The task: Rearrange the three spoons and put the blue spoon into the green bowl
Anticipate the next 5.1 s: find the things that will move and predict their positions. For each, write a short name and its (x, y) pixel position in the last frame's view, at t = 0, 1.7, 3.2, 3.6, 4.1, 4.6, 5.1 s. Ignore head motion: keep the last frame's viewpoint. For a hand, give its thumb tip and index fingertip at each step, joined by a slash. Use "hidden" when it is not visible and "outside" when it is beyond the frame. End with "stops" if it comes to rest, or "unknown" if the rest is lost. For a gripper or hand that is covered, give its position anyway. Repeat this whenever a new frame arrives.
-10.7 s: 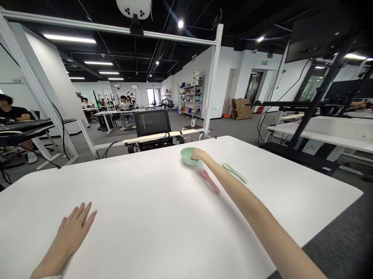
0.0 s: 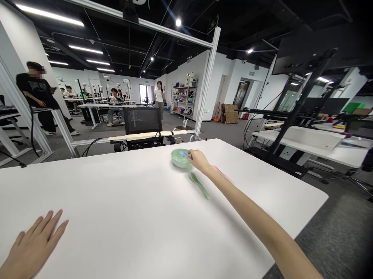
blue spoon: (185, 155) (182, 161) (196, 182) stops
green spoon: (199, 184) (199, 184) (174, 192) (174, 192) (173, 192) stops
left hand: (48, 244)/(63, 223) (61, 225)/(68, 203) (183, 206)/(183, 192) (180, 205)/(183, 192) (180, 205)/(183, 191) (181, 205)/(183, 191) (182, 204)/(181, 185)
right hand: (190, 157)/(188, 155) (185, 159)/(184, 158) (197, 184)/(196, 188) stops

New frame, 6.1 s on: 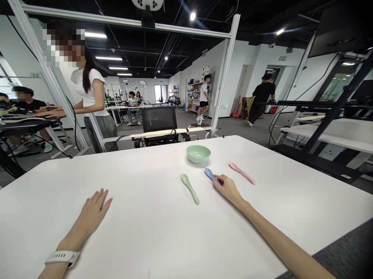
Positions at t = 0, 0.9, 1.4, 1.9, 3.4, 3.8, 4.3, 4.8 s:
right hand: (213, 180)/(212, 183) (205, 185)/(199, 177) (196, 196)/(188, 192) (196, 196)/(188, 192) (196, 196)/(189, 192) (217, 171)/(212, 168) (218, 174)/(214, 171) (216, 174)/(214, 171)

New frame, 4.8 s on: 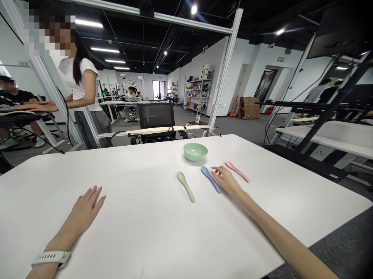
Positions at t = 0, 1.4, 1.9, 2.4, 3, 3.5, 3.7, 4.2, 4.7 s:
blue spoon: (211, 179) (211, 179) (211, 179) (194, 154) (205, 162) (208, 173) (212, 178) stops
pink spoon: (237, 171) (237, 171) (237, 171) (237, 171) (237, 171) (237, 171) (237, 171) (232, 168) (177, 195)
left hand: (102, 199)/(100, 189) (103, 198)/(100, 189) (103, 198)/(100, 189) (103, 198)/(101, 189) (103, 198)/(101, 189) (103, 198)/(100, 188) (103, 198)/(100, 189) (126, 190)/(127, 179) (172, 192)/(177, 191)
right hand: (212, 171)/(210, 169) (215, 164)/(212, 159) (216, 169)/(211, 166) (196, 152)/(197, 153) (208, 164)/(209, 160) (211, 176)/(210, 172) (213, 170)/(216, 168) (232, 168)/(234, 173) (178, 190)/(184, 199)

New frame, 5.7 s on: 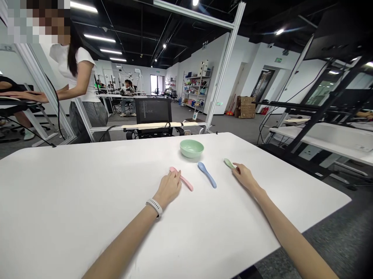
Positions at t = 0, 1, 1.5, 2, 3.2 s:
left hand: (180, 179)/(180, 171) (190, 192)/(183, 175) stops
right hand: (230, 165)/(231, 165) (231, 166)/(229, 167) (231, 166)/(229, 167) (230, 166)/(230, 167) (212, 173)/(208, 167)

